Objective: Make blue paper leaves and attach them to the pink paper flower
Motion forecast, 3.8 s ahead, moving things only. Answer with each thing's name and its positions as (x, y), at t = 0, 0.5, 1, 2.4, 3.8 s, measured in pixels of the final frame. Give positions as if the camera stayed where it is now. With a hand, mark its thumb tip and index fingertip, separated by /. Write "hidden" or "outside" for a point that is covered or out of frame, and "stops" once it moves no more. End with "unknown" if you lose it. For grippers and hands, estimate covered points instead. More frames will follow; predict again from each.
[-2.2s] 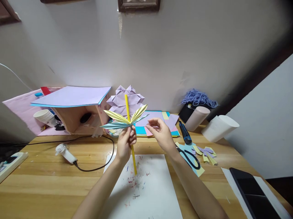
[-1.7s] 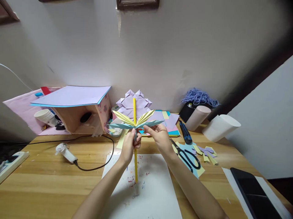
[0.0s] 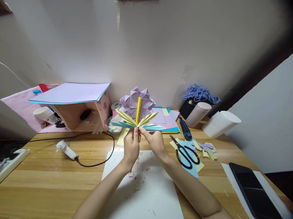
pink paper flower with yellow stem and pleated leaves: (138, 114) (136, 115) (137, 114) (143, 115) (131, 115)
left hand: (137, 129)/(138, 140) (135, 129)/(139, 140) (135, 128)/(139, 138) (138, 129)/(139, 139) (147, 134)/(150, 133)
right hand: (141, 127)/(142, 131) (142, 128)/(144, 137) (140, 129)/(143, 135) (142, 128)/(144, 131) (144, 132)/(142, 131)

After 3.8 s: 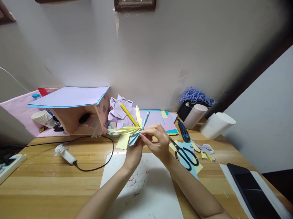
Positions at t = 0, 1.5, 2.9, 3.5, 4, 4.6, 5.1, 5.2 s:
pink paper flower with yellow stem and pleated leaves: (130, 118) (132, 121) (149, 131) (150, 132) stops
left hand: (146, 136)/(149, 135) (135, 132)/(135, 130) (150, 142)/(149, 139) (151, 145)/(150, 143) (152, 147)/(152, 145) (152, 147)/(152, 147) stops
right hand: (143, 134)/(141, 134) (137, 152)/(135, 153) (155, 147)/(154, 140) (155, 147)/(155, 145) (156, 148)/(154, 148) (156, 148)/(155, 145) stops

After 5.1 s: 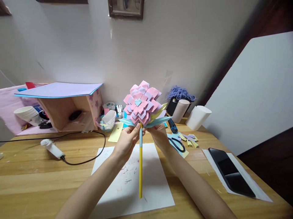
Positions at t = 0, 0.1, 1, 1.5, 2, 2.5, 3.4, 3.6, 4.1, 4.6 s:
left hand: (141, 124)/(142, 126) (141, 124)/(143, 126) (138, 123)/(138, 125) (128, 117)/(129, 122) (129, 119)/(131, 118) (134, 125)/(136, 121) (135, 126)/(134, 127) (136, 125)/(135, 124) (136, 125)/(138, 126) (133, 124)/(132, 128)
right hand: (144, 126)/(144, 126) (144, 127)/(145, 124) (138, 128)/(137, 125) (137, 128)/(137, 126) (136, 130)/(134, 127) (138, 128)/(135, 126) (136, 130)/(134, 127) (138, 129)/(137, 126) stops

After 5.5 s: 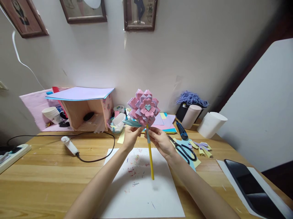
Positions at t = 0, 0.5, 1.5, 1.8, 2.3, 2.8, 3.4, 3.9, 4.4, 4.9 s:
pink paper flower with yellow stem and pleated leaves: (146, 116) (144, 117) (144, 117) (144, 115) (135, 121) (136, 122) (137, 123) (147, 117) (150, 116) (150, 115)
left hand: (143, 126)/(140, 131) (142, 128)/(141, 132) (149, 127)/(150, 128) (144, 128)/(148, 130) (126, 129)/(141, 127) (133, 126)/(145, 133) (140, 127)/(148, 134) (140, 122)/(141, 126) (141, 124)/(141, 124) (142, 124)/(142, 124)
right hand: (149, 131)/(148, 129) (147, 132)/(147, 130) (147, 132)/(148, 130) (146, 133)/(147, 131) (139, 138)/(141, 138) (139, 138)/(141, 138) (140, 138)/(141, 137) (147, 131)/(148, 130) (149, 130)/(150, 130) (149, 130)/(149, 129)

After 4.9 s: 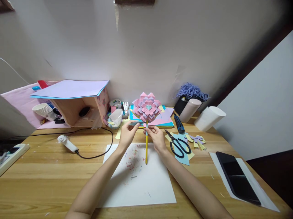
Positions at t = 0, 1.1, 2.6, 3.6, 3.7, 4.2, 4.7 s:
pink paper flower with yellow stem and pleated leaves: (147, 114) (145, 115) (143, 117) stops
left hand: (139, 124)/(139, 123) (135, 121)/(134, 120) (133, 122)/(131, 122) stops
right hand: (146, 128)/(147, 127) (144, 130)/(145, 129) (141, 133)/(143, 131) stops

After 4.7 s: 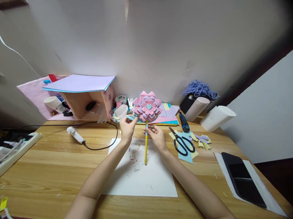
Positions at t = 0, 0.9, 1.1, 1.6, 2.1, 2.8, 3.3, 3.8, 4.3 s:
pink paper flower with yellow stem and pleated leaves: (148, 113) (149, 113) (151, 111) (148, 112) (146, 112) (143, 114) (138, 117) stops
left hand: (138, 117)/(135, 116) (139, 117)/(135, 115) (141, 117)/(138, 115) (150, 123)/(150, 124) (151, 124)/(148, 124) (146, 125)/(147, 127) (142, 122)/(149, 124) stops
right hand: (146, 129)/(147, 127) (147, 128)/(149, 127) (148, 127)/(150, 125) (148, 126)/(149, 125) (147, 127)/(148, 126) (145, 130)/(146, 129) (142, 133)/(143, 132) stops

